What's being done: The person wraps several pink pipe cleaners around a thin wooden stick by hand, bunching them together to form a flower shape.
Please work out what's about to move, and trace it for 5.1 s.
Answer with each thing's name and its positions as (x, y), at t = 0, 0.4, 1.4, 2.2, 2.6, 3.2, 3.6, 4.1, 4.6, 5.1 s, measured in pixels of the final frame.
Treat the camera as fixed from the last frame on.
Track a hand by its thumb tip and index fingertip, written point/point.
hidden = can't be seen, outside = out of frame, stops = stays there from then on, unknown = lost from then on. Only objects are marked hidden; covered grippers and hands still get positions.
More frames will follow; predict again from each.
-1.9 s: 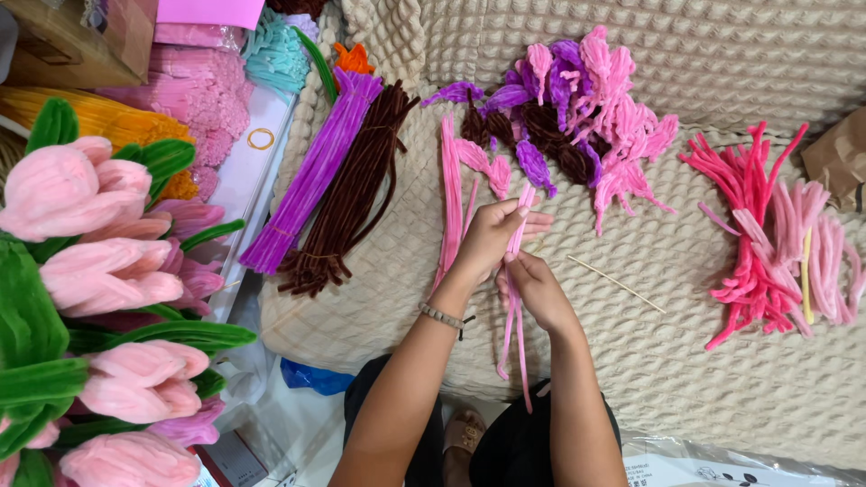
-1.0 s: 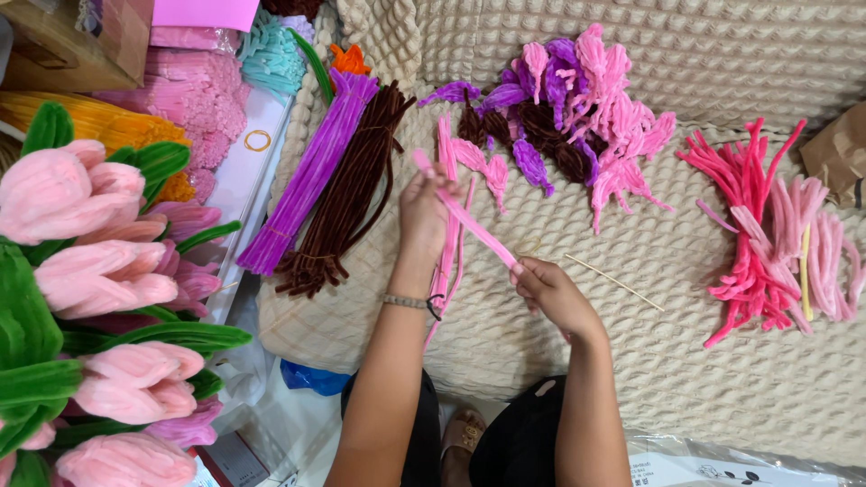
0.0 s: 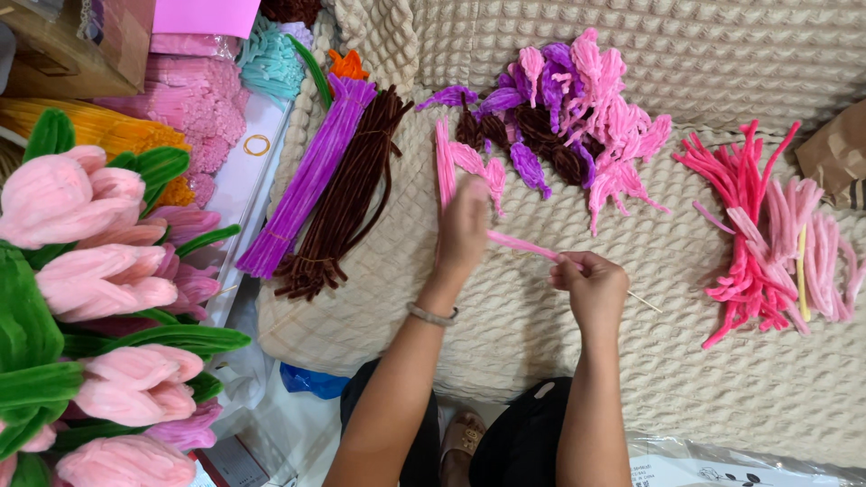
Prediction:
bunch of pink pipe cleaners: (501, 238) (564, 253) (546, 313) (535, 268) (528, 277) (529, 253) (487, 236) (496, 238) (496, 239) (462, 236)
left hand: (485, 194)/(493, 191) (551, 251)/(554, 252) (571, 255)/(599, 264) (528, 218)/(539, 232) (536, 224)/(545, 241) (529, 217)/(542, 241) (434, 177)/(450, 191) (438, 180)/(452, 197) (434, 185)/(451, 201) (411, 173)/(426, 188)
right hand: (560, 258)/(559, 258) (561, 255)/(555, 256) (551, 263)/(555, 262) (536, 251)/(529, 251) (543, 250)/(534, 250) (532, 253)/(526, 247) (509, 264)/(512, 262) (528, 259)/(531, 250) (526, 260)/(532, 254) (508, 279)/(517, 266)

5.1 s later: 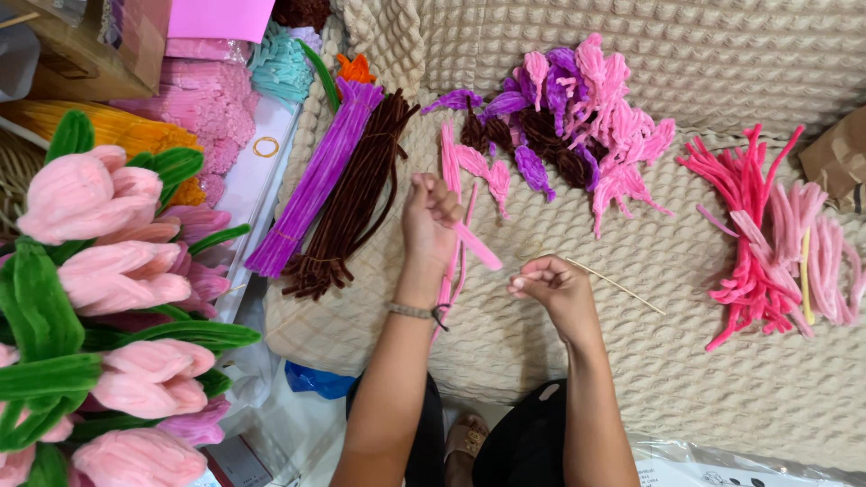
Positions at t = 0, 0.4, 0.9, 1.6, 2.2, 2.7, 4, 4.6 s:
bunch of pink pipe cleaners: (467, 237) (493, 289) (512, 250) (496, 264) (489, 256) (516, 249) (501, 246) (518, 246)
left hand: (417, 174)/(432, 189) (499, 211)/(499, 221) (520, 210)/(539, 224) (485, 194)/(498, 204) (481, 195)/(488, 208) (507, 206)/(521, 215) (467, 191)/(493, 214) (465, 212)/(461, 221)
right hand: (511, 280)/(521, 267) (496, 286)/(487, 277) (502, 266)/(505, 280) (497, 274)/(497, 272) (494, 276)/(493, 282) (518, 263)/(511, 277) (522, 265)/(529, 254) (463, 264)/(467, 249)

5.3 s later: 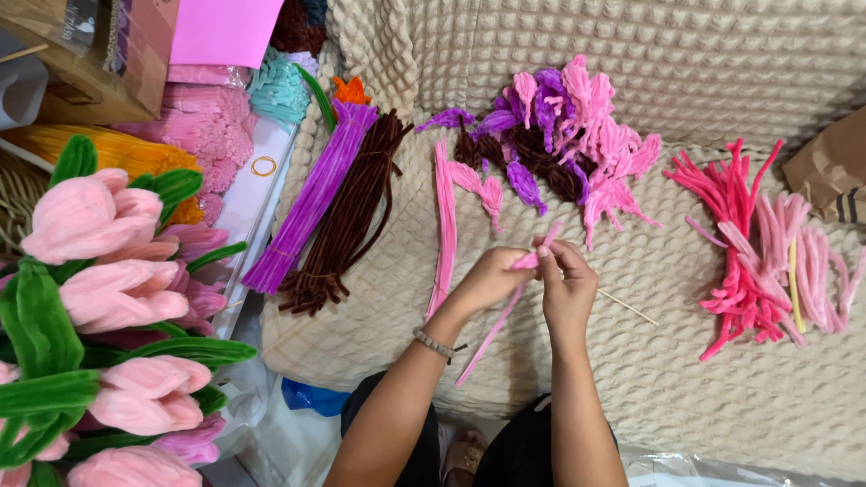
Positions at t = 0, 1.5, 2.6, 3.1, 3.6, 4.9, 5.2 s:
bunch of pink pipe cleaners: (526, 261) (514, 243) hidden hidden hidden (520, 300) (518, 304)
single pink pipe cleaner: (514, 298) (543, 270) (538, 285) (555, 281) (543, 277) (535, 291) (542, 292)
left hand: (533, 274)/(535, 273) (515, 238)/(530, 238) (529, 273)/(524, 284) (542, 287)/(537, 296) (543, 288)/(545, 278) (539, 291)/(543, 299) (533, 290)/(536, 293)
right hand: (540, 247)/(536, 239) (536, 268)/(538, 260) (572, 249)/(565, 241) (649, 226)/(645, 230) (677, 232)/(672, 229) (552, 288)/(540, 285) (553, 292)/(548, 294)

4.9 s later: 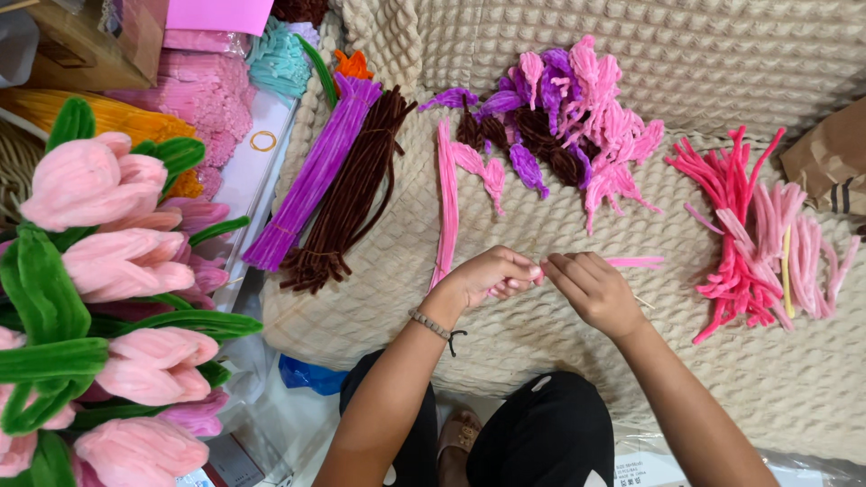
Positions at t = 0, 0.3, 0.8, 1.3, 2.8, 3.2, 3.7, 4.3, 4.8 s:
bunch of pink pipe cleaners: (520, 281) (517, 285) (513, 290) hidden (518, 246) (523, 256) (528, 269) (530, 253) (525, 243)
single pink pipe cleaner: (543, 268) (546, 271) (539, 269) (539, 251) (544, 235) (534, 235) (534, 228) (530, 229) (519, 221)
left hand: (539, 272)/(543, 281) (532, 271)/(536, 275) (534, 279)/(536, 274) (538, 258)/(538, 253) (540, 242)/(542, 248) (527, 225)/(536, 225) (539, 224)/(541, 223) (510, 213)/(524, 211) (527, 221)/(533, 233)
right hand: (554, 269)/(542, 266) (553, 274)/(548, 276) (545, 264)/(551, 273) (574, 240)/(566, 245) (547, 236)/(547, 235) (543, 238)/(541, 231) (550, 240)/(548, 226) (525, 262)/(516, 275) (522, 252)/(523, 260)

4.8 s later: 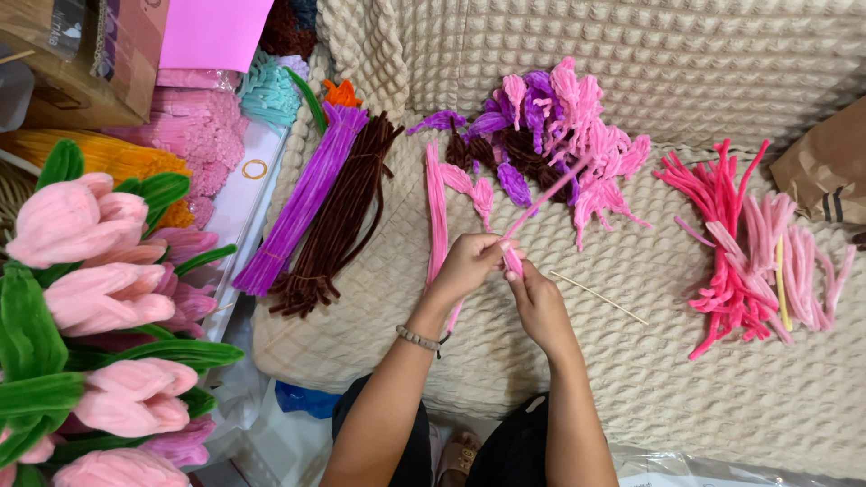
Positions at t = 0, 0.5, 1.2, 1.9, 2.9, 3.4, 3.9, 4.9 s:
bunch of pink pipe cleaners: (513, 262) (522, 268) (524, 267) (526, 259) (530, 259) (528, 266) (528, 259) (533, 270)
left hand: (513, 241)/(520, 252) (508, 253)/(513, 252) (511, 262)/(509, 260) (512, 257)/(519, 245) (507, 241)/(509, 233) (512, 250)/(519, 239) (510, 249)/(514, 235) (517, 256)/(523, 241)
right hand: (509, 272)/(511, 279) (530, 266)/(521, 276) (533, 262)/(533, 260) (530, 263)/(539, 263) (503, 274)/(500, 273) (527, 264)/(533, 259) (530, 265)/(528, 267) (553, 250)/(562, 243)

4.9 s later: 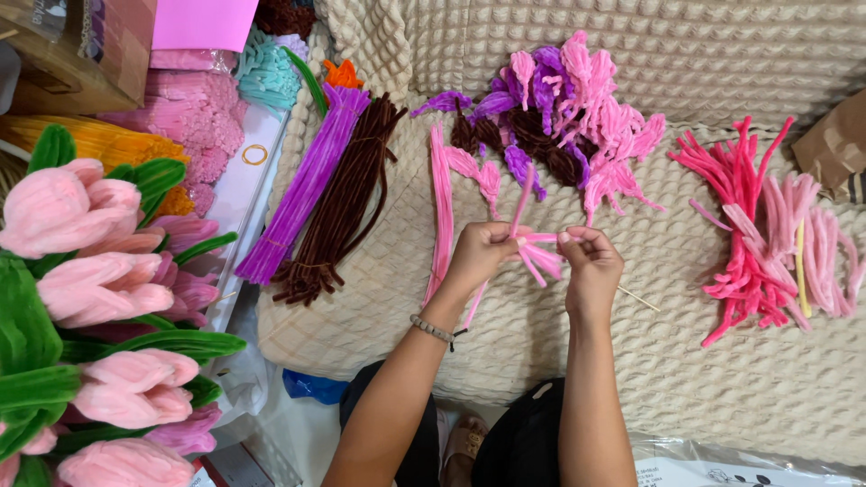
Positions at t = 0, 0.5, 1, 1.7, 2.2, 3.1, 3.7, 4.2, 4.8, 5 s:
bunch of pink pipe cleaners: (540, 256) (542, 245) (573, 258) (526, 224) (471, 175) (502, 181) (525, 199) (479, 186) (567, 241) (572, 240)
single pink pipe cleaner: (513, 235) (509, 245) (528, 273) (502, 250) (465, 213) (482, 219) (496, 231) (490, 194) (564, 229) (561, 214)
thin wooden stick: (625, 291) (625, 291) (625, 291) (625, 291) (630, 290) hidden hidden (545, 321) (543, 313) (529, 272)
left hand: (524, 241)/(530, 225) (527, 252)/(528, 229) (548, 278)/(548, 261) (514, 252)/(515, 242) (470, 207)/(472, 197) (495, 213)/(495, 205) (514, 230)/(516, 217) (488, 202)/(504, 201) (526, 242)/(528, 238) (509, 223)/(510, 222)
right hand: (561, 235)/(571, 227) (555, 237)/(552, 239) (562, 236)/(521, 228) (528, 260)/(526, 268) (571, 251)/(573, 248) (563, 251)/(558, 241) (567, 252)/(564, 248) (540, 264)/(537, 254) (524, 264)/(522, 254) (528, 266)/(525, 258)

